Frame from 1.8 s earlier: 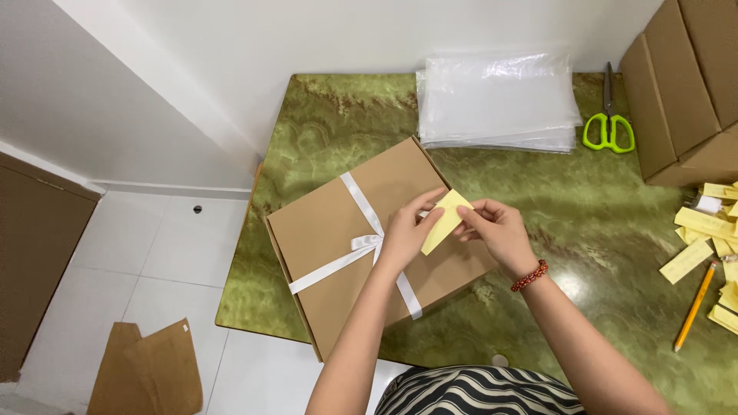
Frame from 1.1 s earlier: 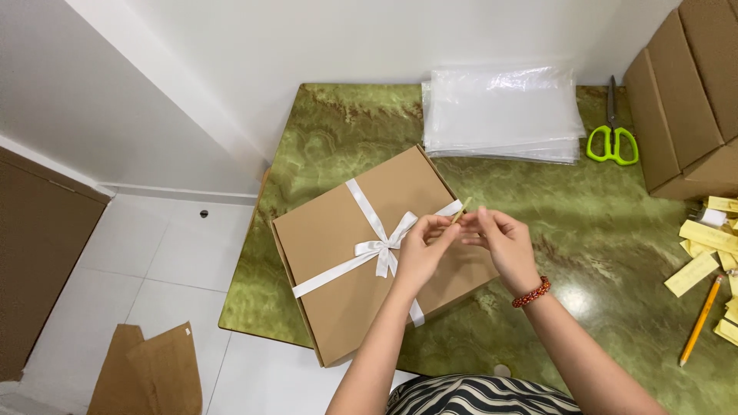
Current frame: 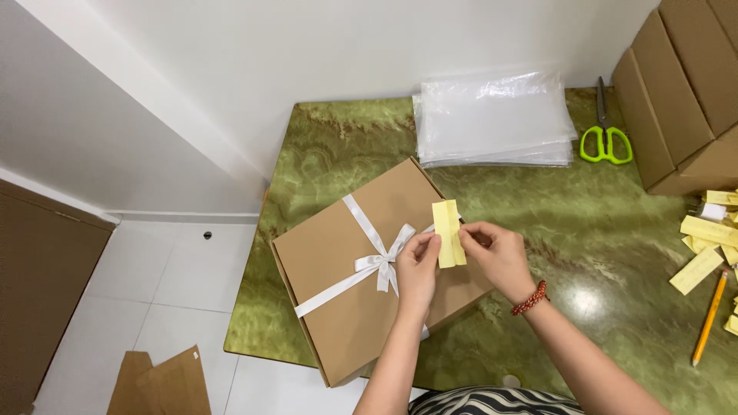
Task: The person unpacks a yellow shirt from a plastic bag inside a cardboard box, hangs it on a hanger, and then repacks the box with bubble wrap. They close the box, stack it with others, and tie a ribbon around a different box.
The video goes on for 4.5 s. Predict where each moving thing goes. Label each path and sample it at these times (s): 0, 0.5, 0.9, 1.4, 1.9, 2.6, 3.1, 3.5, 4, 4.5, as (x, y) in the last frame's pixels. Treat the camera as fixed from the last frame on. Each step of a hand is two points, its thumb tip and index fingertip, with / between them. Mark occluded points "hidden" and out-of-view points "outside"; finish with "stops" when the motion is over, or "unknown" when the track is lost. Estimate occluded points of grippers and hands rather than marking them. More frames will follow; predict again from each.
yellow paper note: (449, 233) (451, 229) (450, 230) (468, 235) (466, 239) (470, 252) (462, 264) (459, 267) (471, 266) (549, 267)
left hand: (440, 237)/(441, 232) (431, 243)/(434, 240) (446, 246)/(436, 236) (440, 249)/(451, 235) (442, 253)/(434, 230) (436, 251)/(444, 236) (417, 225)/(439, 232) (452, 247)/(445, 242) (466, 247)/(463, 242) (534, 247)/(535, 243)
right hand: (463, 236)/(458, 230) (477, 222)/(470, 220) (473, 232)/(471, 223) (477, 237)/(472, 205) (483, 238)/(478, 219) (495, 241)/(492, 228) (489, 250)/(483, 247) (498, 258)/(479, 244) (472, 252)/(464, 249) (550, 253)/(553, 252)

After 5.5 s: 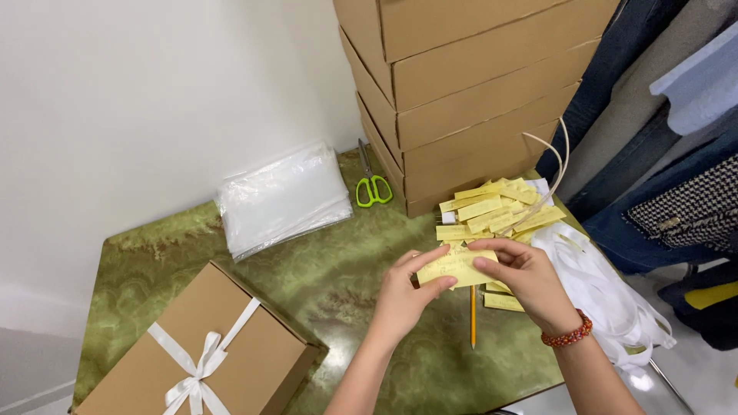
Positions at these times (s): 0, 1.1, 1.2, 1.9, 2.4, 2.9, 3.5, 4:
yellow paper note: (458, 267) (459, 250) (461, 253) (463, 266) (491, 253) (523, 256) (522, 260) (513, 279)
left hand: (456, 278)/(450, 244) (452, 248)/(452, 248) (454, 249)/(454, 251) (459, 259)/(459, 257) (474, 244)/(476, 245) (498, 243)/(496, 249) (496, 255)/(483, 233) (448, 300)/(442, 289)
right hand: (474, 262)/(467, 249) (470, 245)/(464, 237) (472, 247)/(466, 239) (465, 264)/(461, 262) (512, 251)/(507, 249) (551, 255)/(548, 256) (552, 269)/(549, 270) (512, 294)/(520, 283)

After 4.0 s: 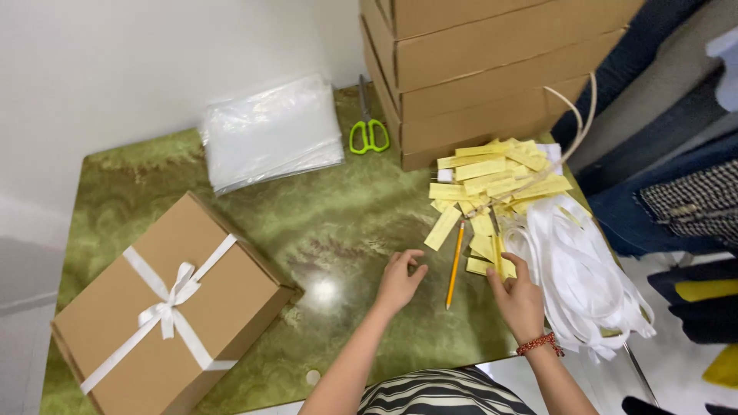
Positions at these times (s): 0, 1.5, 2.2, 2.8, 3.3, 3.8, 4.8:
white ribbon: (167, 308) (177, 306) (153, 310) (173, 303) (171, 299) (179, 293) (190, 285)
left hand: (426, 268)/(422, 256) (179, 322)/(176, 329) (127, 353)/(119, 343) (156, 342)/(159, 344) (154, 345)/(165, 341) (160, 336)/(164, 327) (148, 280)/(145, 284)
right hand: (492, 271)/(504, 261) (197, 298)/(204, 289) (218, 271)/(236, 247) (237, 293)/(250, 279) (304, 215)/(306, 205) (246, 276)/(254, 254) (249, 277)/(257, 251)

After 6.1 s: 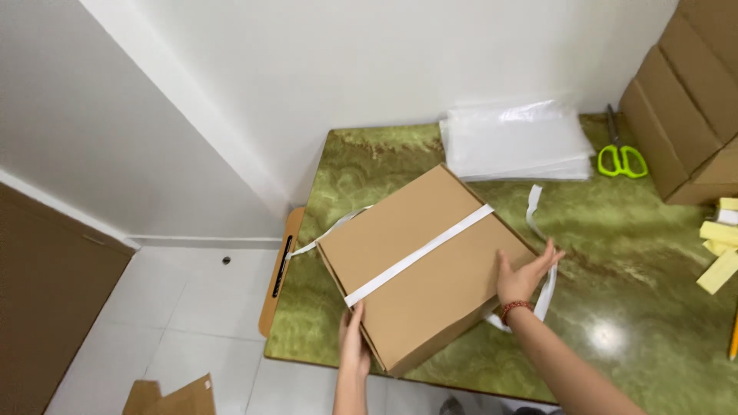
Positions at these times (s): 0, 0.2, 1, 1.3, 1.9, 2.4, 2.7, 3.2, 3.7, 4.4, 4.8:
brown cardboard box: (424, 267) (425, 260) (457, 272) (463, 293) (505, 275) (460, 205) (426, 212) (417, 217) stops
white ribbon: (421, 252) (421, 252) (447, 231) (442, 262) (317, 276) (390, 307) (417, 341) (433, 352) outside outside outside
left hand: (361, 301)/(359, 296) (369, 299)/(363, 299) (440, 257)/(425, 248) (442, 237)/(436, 240) (262, 262)/(259, 264) (374, 280)/(369, 273) (428, 334)/(422, 325) (429, 335)/(420, 357) outside outside outside
right hand: (500, 251)/(551, 239) (479, 257)/(535, 264) (513, 241)/(532, 248) (525, 244)/(540, 245) (590, 244)/(576, 246) (500, 203)/(514, 213) (467, 230)/(484, 246) (549, 294)/(554, 287) (609, 371)/(600, 367) outside outside

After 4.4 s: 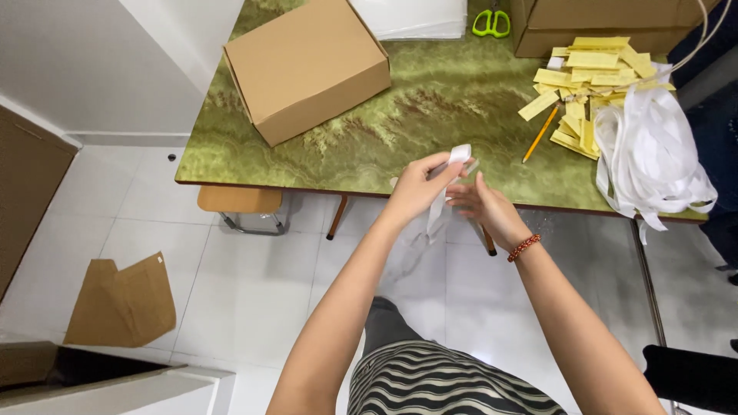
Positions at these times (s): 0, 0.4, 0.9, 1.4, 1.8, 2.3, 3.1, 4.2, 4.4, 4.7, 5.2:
white ribbon: (444, 190) (467, 166) (461, 184) (468, 184) (422, 204) (445, 225) (434, 221) (408, 208) (409, 207) (453, 215) (465, 194)
left hand: (465, 166)/(470, 161) (499, 125)/(502, 121) (478, 162)/(477, 169) (435, 196)/(443, 181) (435, 149)/(451, 129) (459, 183)/(476, 168) (435, 199)/(425, 138) (391, 137)/(406, 126) (360, 138)/(372, 126) (365, 169)/(407, 166) (474, 226)/(485, 230)
right hand: (478, 169)/(448, 189) (466, 176)/(458, 163) (503, 146)/(486, 135) (490, 154)/(485, 140) (512, 154)/(475, 155) (492, 157)/(450, 187) (464, 153)/(422, 164) (460, 224)/(431, 239) (447, 246)/(435, 257) (450, 212)/(431, 212) (470, 151)/(456, 126)

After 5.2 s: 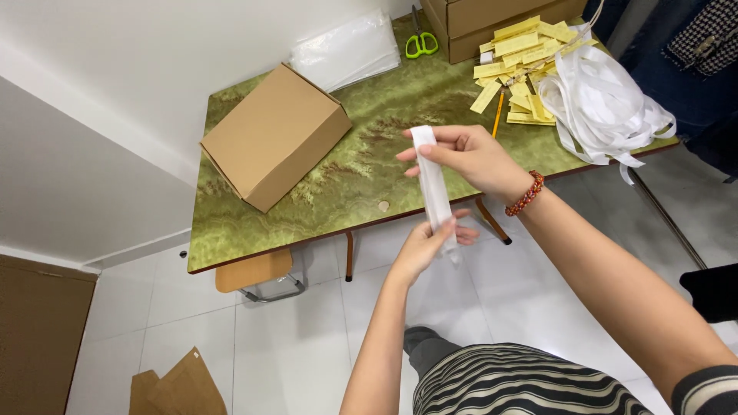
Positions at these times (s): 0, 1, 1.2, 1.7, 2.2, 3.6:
white ribbon: (435, 190) (406, 227) (414, 233) (410, 226) (477, 202) (615, 73)
left hand: (456, 217)/(470, 217) (373, 168)/(383, 155) (385, 170)/(392, 153) (354, 183)/(357, 172) (425, 222)/(442, 225) (585, 15)/(567, 33)
right hand: (419, 152)/(401, 136) (442, 266)/(425, 262) (438, 277)/(417, 263) (453, 252)/(444, 264) (477, 197)/(467, 201) (623, 122)/(626, 122)

